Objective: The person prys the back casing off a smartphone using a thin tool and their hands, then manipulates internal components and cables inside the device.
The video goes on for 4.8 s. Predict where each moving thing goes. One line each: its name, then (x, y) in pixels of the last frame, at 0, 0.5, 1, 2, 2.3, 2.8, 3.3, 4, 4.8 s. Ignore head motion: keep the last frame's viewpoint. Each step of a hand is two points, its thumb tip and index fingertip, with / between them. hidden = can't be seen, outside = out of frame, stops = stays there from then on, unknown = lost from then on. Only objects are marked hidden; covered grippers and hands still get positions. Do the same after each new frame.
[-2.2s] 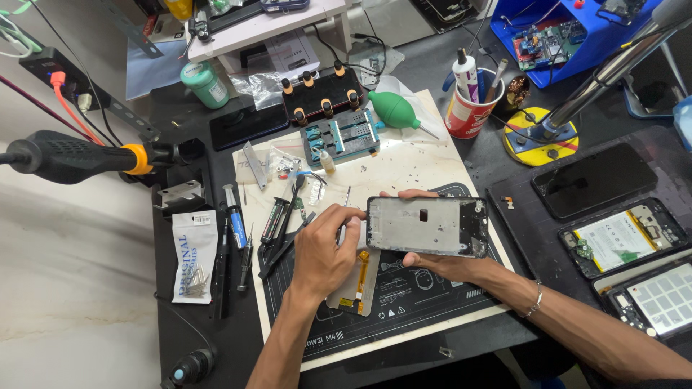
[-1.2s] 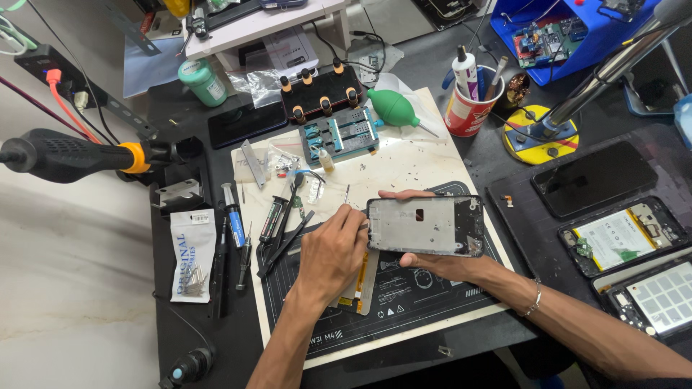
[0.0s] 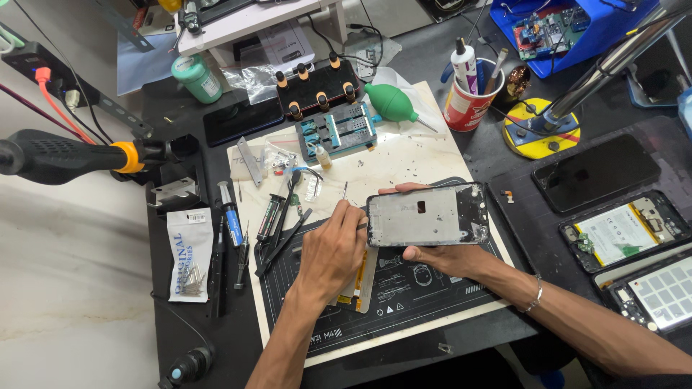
thin metal pry tool: (362, 224) (346, 218) (334, 216) (353, 224) (354, 225) (358, 223) (354, 221) (352, 225) (352, 226)
left hand: (362, 226)/(359, 223) (347, 215)/(344, 214) (343, 208)/(341, 202) (360, 217)/(360, 220) (363, 226)/(362, 222) stops

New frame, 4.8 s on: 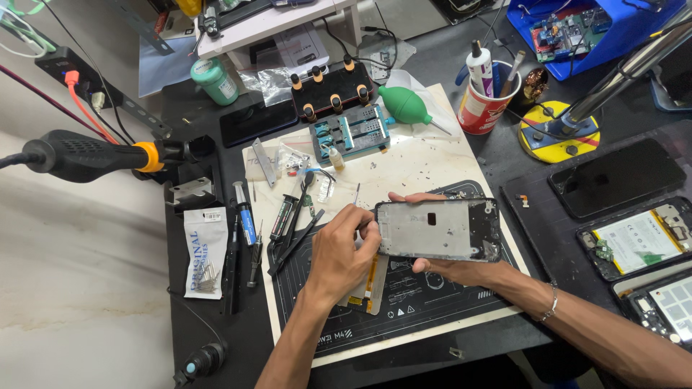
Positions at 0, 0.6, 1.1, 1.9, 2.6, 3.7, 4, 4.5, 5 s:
left hand: (374, 224)/(370, 227) (366, 220)/(370, 220) (370, 224)/(366, 226) (368, 228)/(365, 216) (366, 222)/(363, 218) (363, 223)/(358, 225) (361, 223)/(359, 225) (363, 223)/(361, 219) (356, 220)/(361, 218)
right hand: (412, 272)/(406, 201) (412, 269)/(406, 200) (408, 274)/(400, 205) (407, 272)/(396, 207) (407, 274)/(393, 207) (403, 276)/(392, 211) (404, 275)/(394, 209) stops

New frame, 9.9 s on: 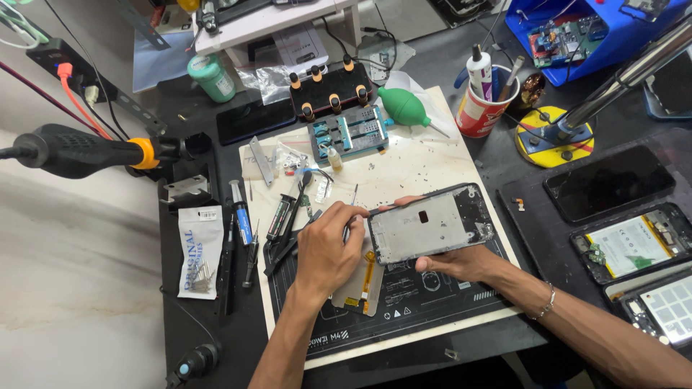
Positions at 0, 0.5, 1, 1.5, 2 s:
smartphone frame with grey metal plate: (430, 225) (430, 226) (434, 212) stops
thin metal pry tool: (348, 229) (368, 224) (376, 223) stops
left hand: (357, 219)/(364, 215) (369, 227)/(364, 225) (371, 229)/(370, 227) (377, 232)/(371, 230) (381, 222)/(376, 219)
right hand: (414, 270)/(398, 203) (415, 275)/(394, 204) (435, 255)/(403, 193) stops

